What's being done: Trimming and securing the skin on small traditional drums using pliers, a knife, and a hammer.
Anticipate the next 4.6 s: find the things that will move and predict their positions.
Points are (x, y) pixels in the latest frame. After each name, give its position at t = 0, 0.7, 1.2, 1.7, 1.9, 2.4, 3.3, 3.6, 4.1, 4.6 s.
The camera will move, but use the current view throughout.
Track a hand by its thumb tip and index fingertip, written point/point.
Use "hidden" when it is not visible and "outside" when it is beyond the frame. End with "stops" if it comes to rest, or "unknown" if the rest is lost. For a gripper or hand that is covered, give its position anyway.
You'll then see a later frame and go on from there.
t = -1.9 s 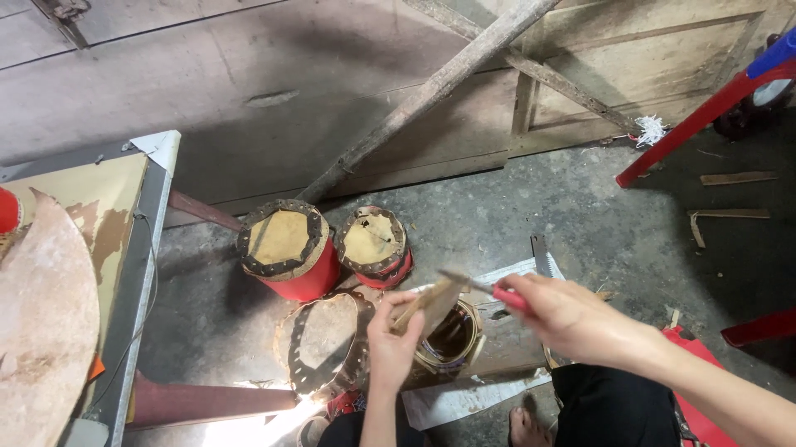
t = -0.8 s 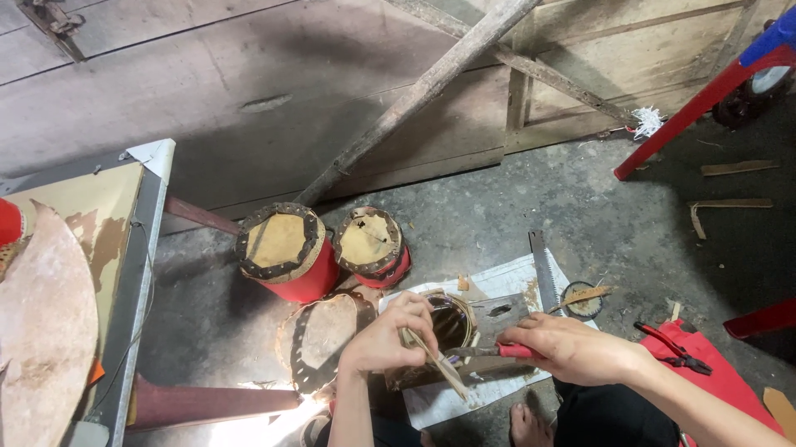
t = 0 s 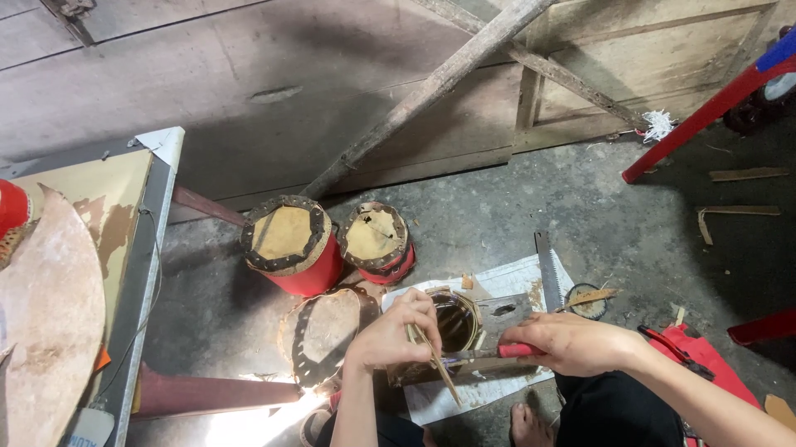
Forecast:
large red-handled pliers: (501, 351) (494, 346) (470, 343) (474, 342) stops
round drum skin with leather strip: (438, 361) (443, 315) (441, 284) (449, 298) (445, 295) (447, 294) (440, 291) (436, 292) (440, 290) (443, 293)
left hand: (431, 358)/(439, 354) (434, 301)/(410, 258) (429, 309)/(430, 285) stops
right hand: (526, 360)/(506, 349) (501, 365)/(491, 367) (466, 358)/(458, 353) (476, 363)/(465, 359) (478, 364)/(466, 359) (473, 359)/(469, 364) (478, 358)/(463, 361) (482, 362)/(479, 346) (480, 358)/(481, 366) (475, 357)/(479, 362)

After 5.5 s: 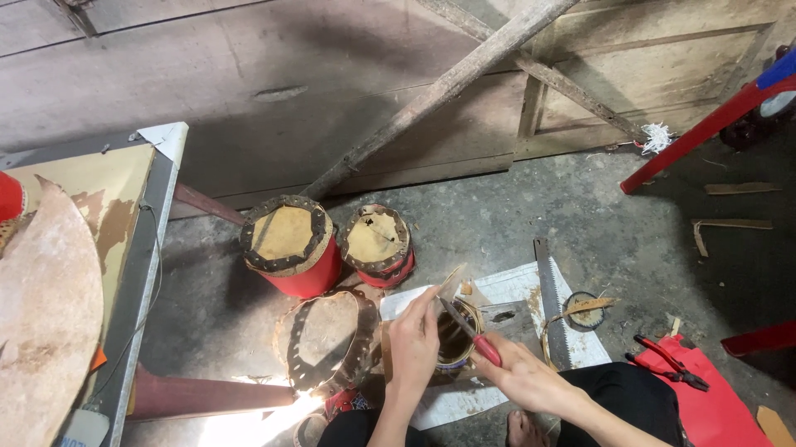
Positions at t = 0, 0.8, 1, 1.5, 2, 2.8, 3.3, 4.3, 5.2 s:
large red-handled pliers: (480, 343) (475, 337) (478, 337) (477, 335) (481, 334) (493, 350) (509, 305) (505, 288) (478, 293)
round drum skin with leather strip: (446, 287) (440, 285) (442, 283) (445, 279) (448, 277) (447, 281) (452, 283) (436, 300) (450, 333)
left hand: (431, 309)/(434, 288) (430, 312)/(430, 284) (432, 310)/(432, 282) (435, 312)/(434, 281) (437, 313)/(438, 281) (435, 311)/(438, 285) (466, 330)/(468, 320) (433, 319)/(395, 282) (448, 315)/(438, 292)
right hand: (475, 356)/(478, 362) (484, 344)/(489, 342) (473, 348)/(486, 370) (486, 346)/(491, 348) (489, 352)/(495, 343) (495, 359)/(479, 368) (490, 309)/(488, 309) (485, 313)/(484, 298) (481, 322)/(465, 297)

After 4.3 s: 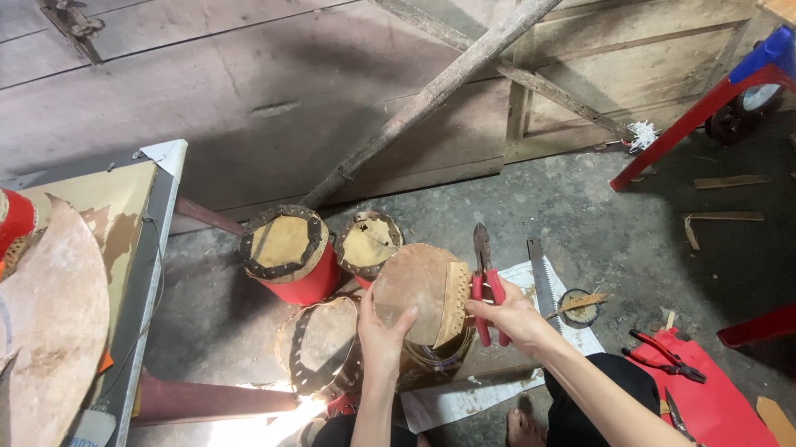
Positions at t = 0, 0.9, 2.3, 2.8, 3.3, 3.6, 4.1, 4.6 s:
large red-handled pliers: (486, 282) (462, 289) (470, 281) stops
round drum skin with leather strip: (420, 296) (435, 328) (429, 327) (431, 326) (438, 328) stops
left hand: (417, 313)/(381, 280) (432, 310)/(423, 289) (432, 289)/(435, 280) (437, 287)/(439, 276) (437, 292)/(441, 283) stops
right hand: (467, 307)/(466, 293) (465, 317)/(449, 292) (465, 300)/(463, 287) stops

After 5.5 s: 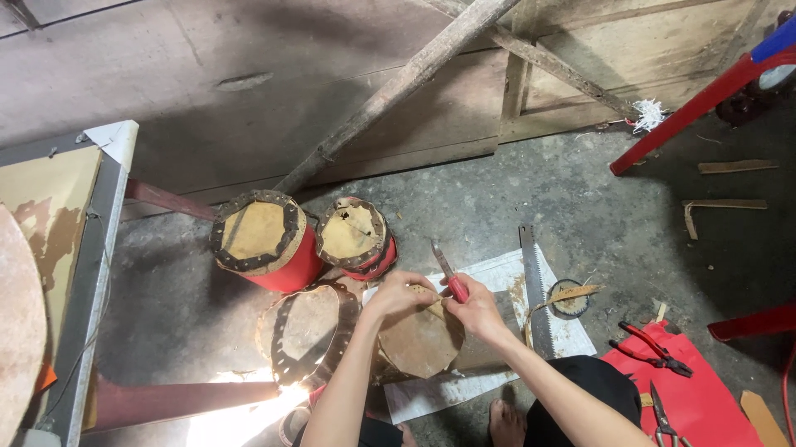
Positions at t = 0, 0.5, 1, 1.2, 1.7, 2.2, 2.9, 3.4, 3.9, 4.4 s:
large red-handled pliers: (454, 282) (454, 284) (455, 285) (456, 283) (457, 280) (458, 281) (485, 307) (485, 298) (495, 321) (496, 335)
round drum skin with leather strip: (420, 335) (423, 338) (420, 337) (419, 335) (415, 336) (405, 342) (387, 338) (385, 343) (365, 332) (353, 337)
left hand: (439, 301)/(438, 292) (436, 301)/(436, 293) (430, 306)/(433, 293) (429, 304)/(432, 291) (424, 301)/(424, 293) (402, 311)/(405, 303) (389, 300)/(391, 293) (386, 305)/(390, 296) (351, 292)/(356, 283) (336, 295)/(341, 286)
right hand: (443, 303)/(438, 286) (443, 304)/(441, 285) (442, 306)/(443, 286) (446, 304)/(443, 288) (441, 298)/(438, 296) (447, 299)/(444, 283) (466, 338)/(469, 312) (476, 318)/(480, 305) (489, 331)/(504, 323) (494, 341)/(510, 330)

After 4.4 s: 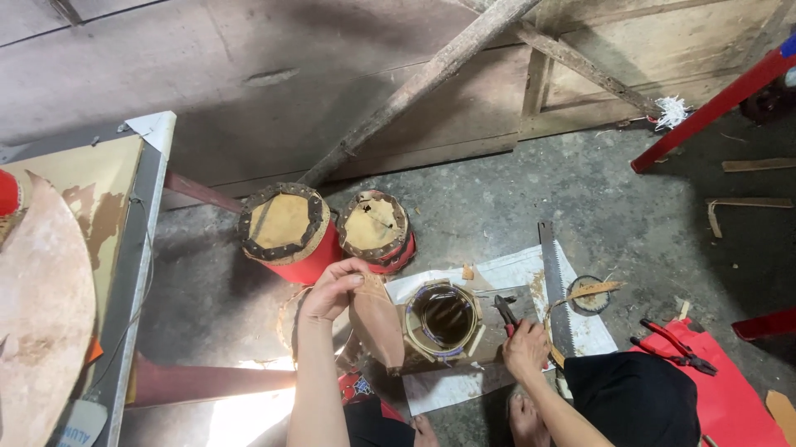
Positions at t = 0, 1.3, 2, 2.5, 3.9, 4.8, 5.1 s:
round drum skin with leather strip: (376, 320) (385, 331) (419, 330) (420, 325) (439, 320) stops
left hand: (359, 279)/(364, 271) (376, 289)/(382, 279) (424, 293)/(432, 288) (424, 294)/(431, 292) (451, 286)/(454, 278) stops
right hand: (509, 332)/(524, 322) (446, 302)/(438, 279) (451, 317)/(462, 282) (464, 298)/(459, 284) (465, 285)/(461, 281) stops

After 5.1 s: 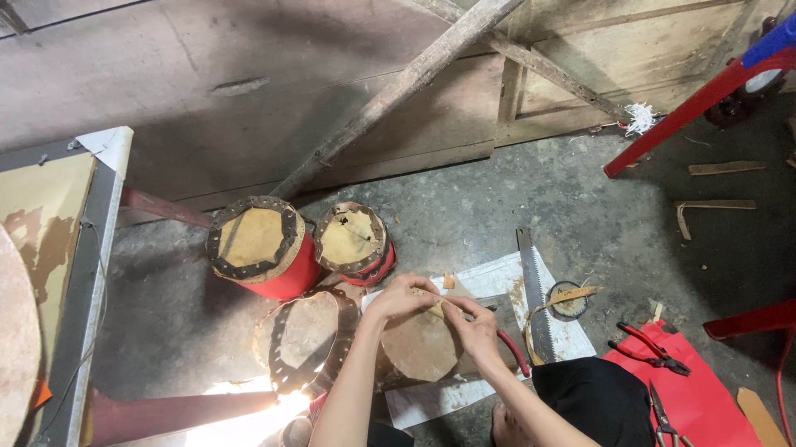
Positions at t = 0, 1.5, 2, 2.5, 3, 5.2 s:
left hand: (436, 302)/(439, 294) (433, 301)/(438, 293) (434, 303)/(439, 294) (426, 302)/(431, 293) (417, 298)/(421, 298) (430, 300)/(434, 295)
right hand: (443, 306)/(443, 300) (444, 305)/(443, 299) (443, 306)/(443, 299) (595, 288)/(585, 276) (600, 387)/(596, 384) outside/(698, 434)

